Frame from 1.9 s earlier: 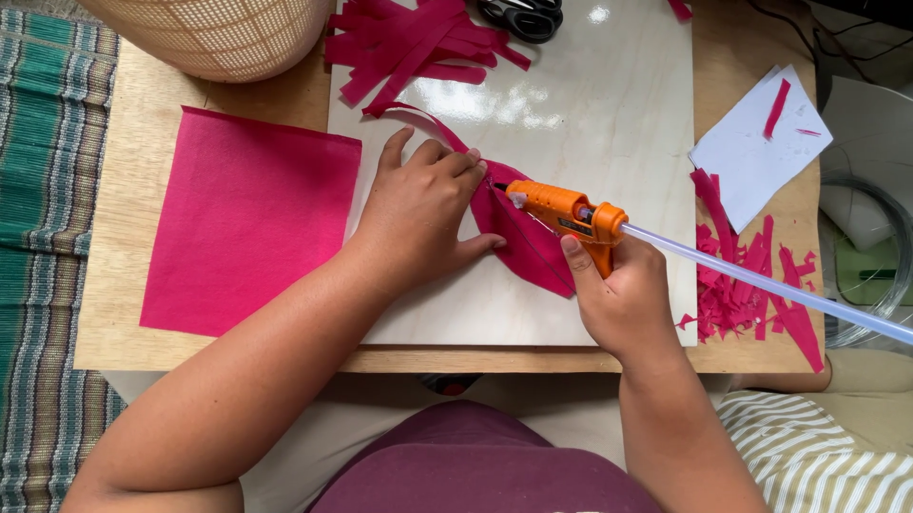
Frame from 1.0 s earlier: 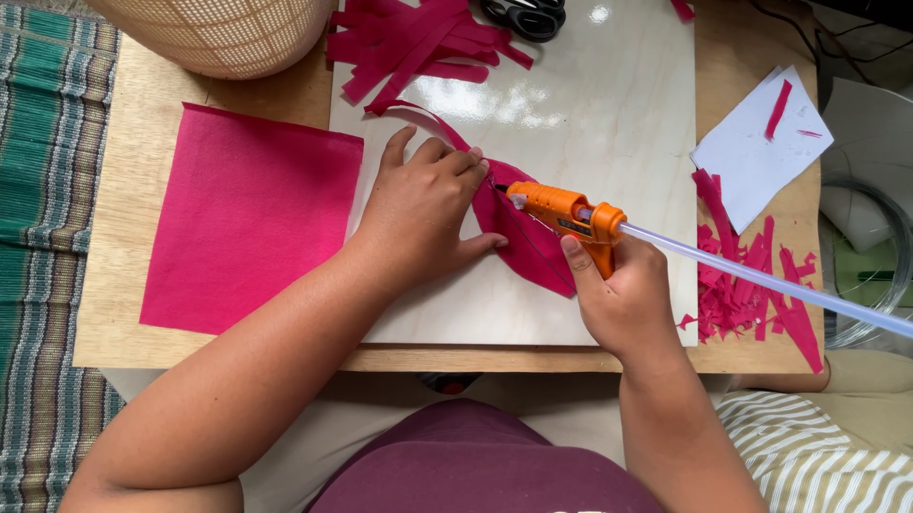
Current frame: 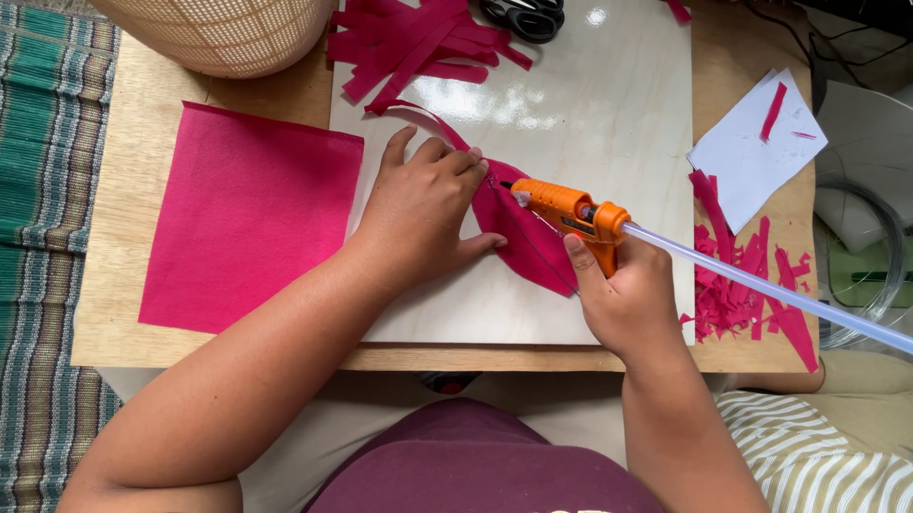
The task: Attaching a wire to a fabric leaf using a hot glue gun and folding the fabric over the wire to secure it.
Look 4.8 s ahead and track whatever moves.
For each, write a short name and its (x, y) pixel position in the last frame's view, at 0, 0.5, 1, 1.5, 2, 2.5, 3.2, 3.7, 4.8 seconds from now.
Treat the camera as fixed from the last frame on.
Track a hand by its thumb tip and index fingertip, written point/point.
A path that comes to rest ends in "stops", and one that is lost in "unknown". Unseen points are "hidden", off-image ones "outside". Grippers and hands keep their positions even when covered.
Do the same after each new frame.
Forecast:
orange hot glue gun: (573, 214) (568, 216) (635, 198) (780, 181) (743, 186) (762, 202) stops
pink fabric leaf: (522, 234) (522, 234) (523, 223) (523, 219) (520, 221) (512, 214) (502, 201) stops
thin metal wire: (531, 244) (531, 244) (531, 244) (531, 244) (531, 244) (513, 223) (498, 204) stops
narrow pink fabric strip: (432, 117) (433, 117) (431, 115) (434, 111) (434, 115) (436, 116) (443, 119) (464, 131) (471, 139)
left hand: (494, 240)/(478, 167) (493, 238)/(479, 166) (491, 233)/(477, 164) (490, 231)/(478, 157) (485, 232)/(475, 158) (485, 231)/(473, 167) (494, 240)/(482, 140) (491, 239)/(496, 156) (490, 239)/(500, 169)
right hand: (575, 234)/(577, 232) (572, 235)/(577, 223) (623, 223)/(630, 215) (767, 230)/(811, 195) (751, 233)/(792, 194) (535, 256)/(525, 227) (516, 244)/(507, 216) stops

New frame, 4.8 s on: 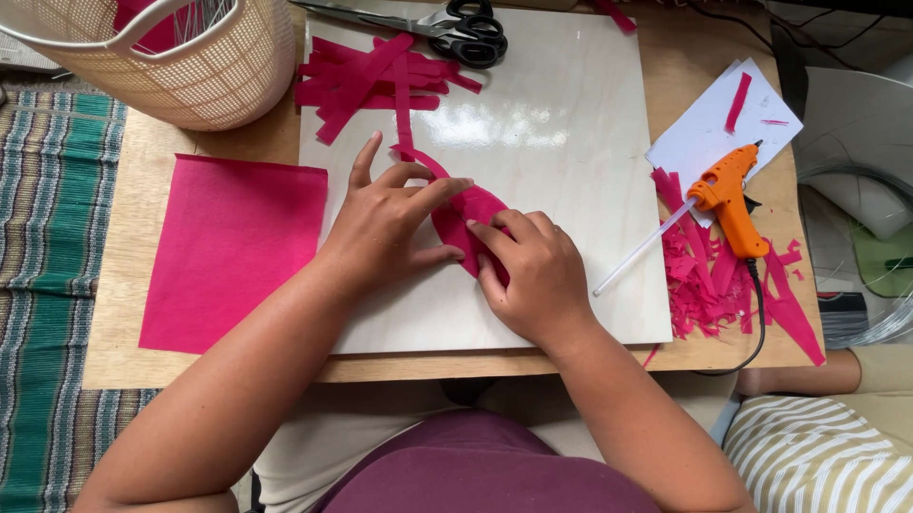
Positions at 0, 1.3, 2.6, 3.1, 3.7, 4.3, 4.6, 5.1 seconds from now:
pink fabric leaf: (465, 218) (466, 214) (467, 215) (466, 216) (469, 217) (471, 222) (465, 221) (447, 215)
narrow pink fabric strip: (429, 162) (437, 145) (426, 149) (432, 147) (417, 156) (428, 159) stops
left hand: (461, 253)/(461, 186) (471, 260)/(465, 164) (467, 261)/(453, 158) (463, 260)/(455, 145) (460, 257)/(466, 162) (461, 256)/(443, 206) stops
right hand: (483, 257)/(476, 232) (485, 257)/(480, 232) (486, 259)/(478, 233) (485, 257)/(478, 232) (489, 257)/(479, 236) (495, 246)/(494, 237) (485, 241)/(496, 235) (466, 216)/(476, 214)

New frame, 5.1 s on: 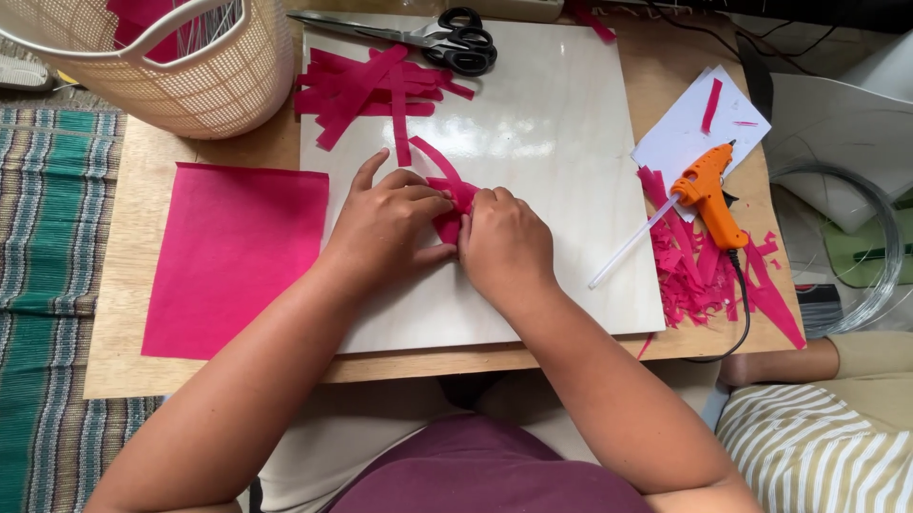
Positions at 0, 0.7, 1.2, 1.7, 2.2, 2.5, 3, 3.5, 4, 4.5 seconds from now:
pink fabric leaf: (454, 217) (454, 221) (453, 233) (446, 216) (443, 217) (442, 217) (443, 219) (442, 220) (443, 218) (474, 226)
narrow pink fabric strip: (439, 161) (431, 168) (427, 164) (384, 146) (388, 150) stops
left hand: (456, 248)/(448, 211) (457, 250)/(442, 213) (455, 257)/(444, 209) (451, 253)/(438, 206) (436, 247)/(440, 206) (436, 245)/(441, 204) (446, 244)/(441, 204) (436, 243)/(441, 206) (435, 239)/(443, 207) (455, 245)/(447, 200)
right hand: (473, 217)/(481, 215) (477, 217)/(482, 219) (468, 213)/(477, 225) (469, 222)/(473, 229) (466, 215)/(472, 221) (466, 214)/(472, 224) (471, 212)/(472, 220) (474, 217)/(475, 220) (470, 217)/(474, 222) (510, 245)/(510, 243)

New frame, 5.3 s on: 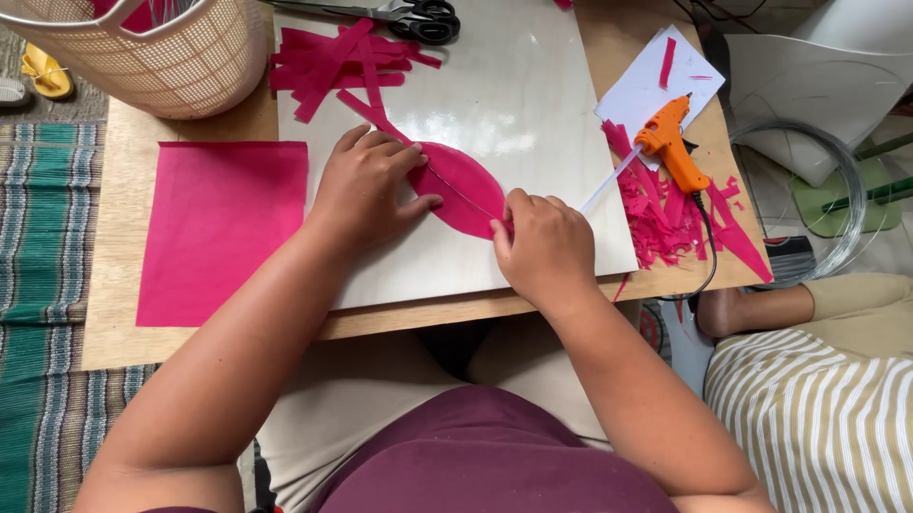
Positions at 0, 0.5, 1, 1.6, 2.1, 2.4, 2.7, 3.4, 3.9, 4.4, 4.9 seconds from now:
pink fabric leaf: (458, 188) (444, 184) (438, 173) (442, 173) (462, 186) (465, 190) (463, 189) (466, 197) stops
thin metal wire: (469, 201) (447, 183) (441, 175) (455, 181) (468, 187) (471, 187) (469, 187) (480, 198) (478, 204) stops
left hand: (432, 196)/(422, 161) (430, 196)/(422, 162) (431, 194)/(423, 162) (431, 193)/(426, 163) (436, 195)/(436, 162) (438, 194)/(436, 163) (436, 194)/(435, 161) (436, 199)/(438, 164) (435, 201)/(438, 169) (429, 206)/(430, 138) (428, 205)/(426, 159)
right hand: (504, 222)/(513, 225) (471, 188)/(475, 186) (456, 180)/(460, 181) (462, 178)/(465, 187) (492, 200)/(488, 198) (496, 201)/(484, 197) (494, 209)/(486, 205) (523, 242)/(511, 239) (519, 253)/(512, 250) (525, 252)/(508, 245) (519, 255)/(504, 249)

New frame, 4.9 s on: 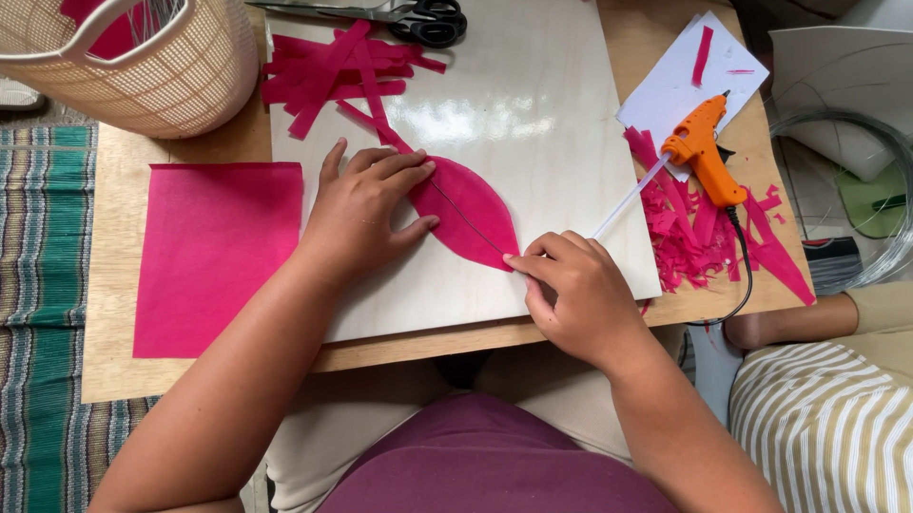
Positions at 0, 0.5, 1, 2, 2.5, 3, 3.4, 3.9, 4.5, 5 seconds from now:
orange hot glue gun: (696, 138) (696, 138) (696, 138) (709, 141) (746, 118) (704, 143) (684, 170) (678, 174) (671, 178) (637, 165)
pink fabric leaf: (465, 212) (464, 211) (469, 217) (484, 217) stops
thin metal wire: (474, 228) (472, 228) (486, 243) stops
narrow pink fabric strip: (372, 123) (402, 131) (407, 136) (419, 133) stops
square pink fabric sheet: (218, 256) (218, 256) (218, 256) (218, 256) (272, 262) stops
left hand: (431, 222)/(428, 173) (432, 225)/(428, 151) (435, 225)/(429, 171) (441, 132)/(423, 95) (346, 218)/(308, 234) (604, 276)/(595, 249) (618, 267)/(618, 299) (611, 275)/(611, 291) (609, 279)/(608, 294) (583, 324)/(597, 315)
right hand: (529, 277)/(513, 269) (529, 280)/(513, 272) (590, 242)/(582, 221) (727, 178)/(773, 120) (735, 164)/(804, 113) (712, 199)/(793, 120) (670, 218)/(752, 157) (655, 210)/(738, 176) (648, 212)/(726, 181) (638, 223)/(660, 179)

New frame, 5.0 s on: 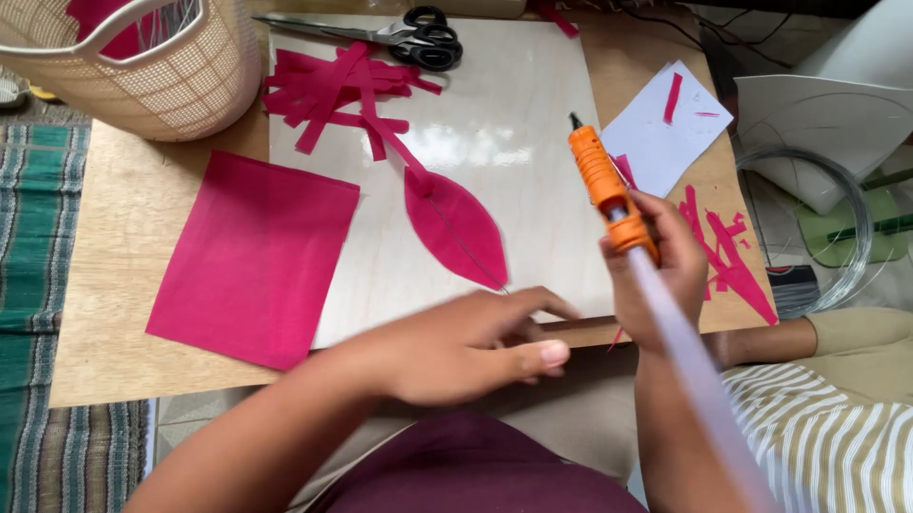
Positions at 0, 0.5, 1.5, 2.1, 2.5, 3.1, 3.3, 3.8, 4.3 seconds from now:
orange hot glue gun: (606, 185) (562, 179) (474, 214) (471, 214) (484, 211) (477, 213) (487, 209) stops
narrow pink fabric strip: (397, 145) (382, 141) (369, 148) stops
left hand: (551, 336)/(566, 328) (404, 215)/(418, 193) (404, 231)/(405, 192) stops
right hand: (606, 240)/(627, 199) (597, 197)/(572, 239) (498, 231)/(498, 266) (493, 233)/(501, 273) (508, 223)/(509, 270) (501, 223)/(509, 272) (508, 220)/(515, 272) (507, 224)/(513, 263) (509, 224)/(515, 260)

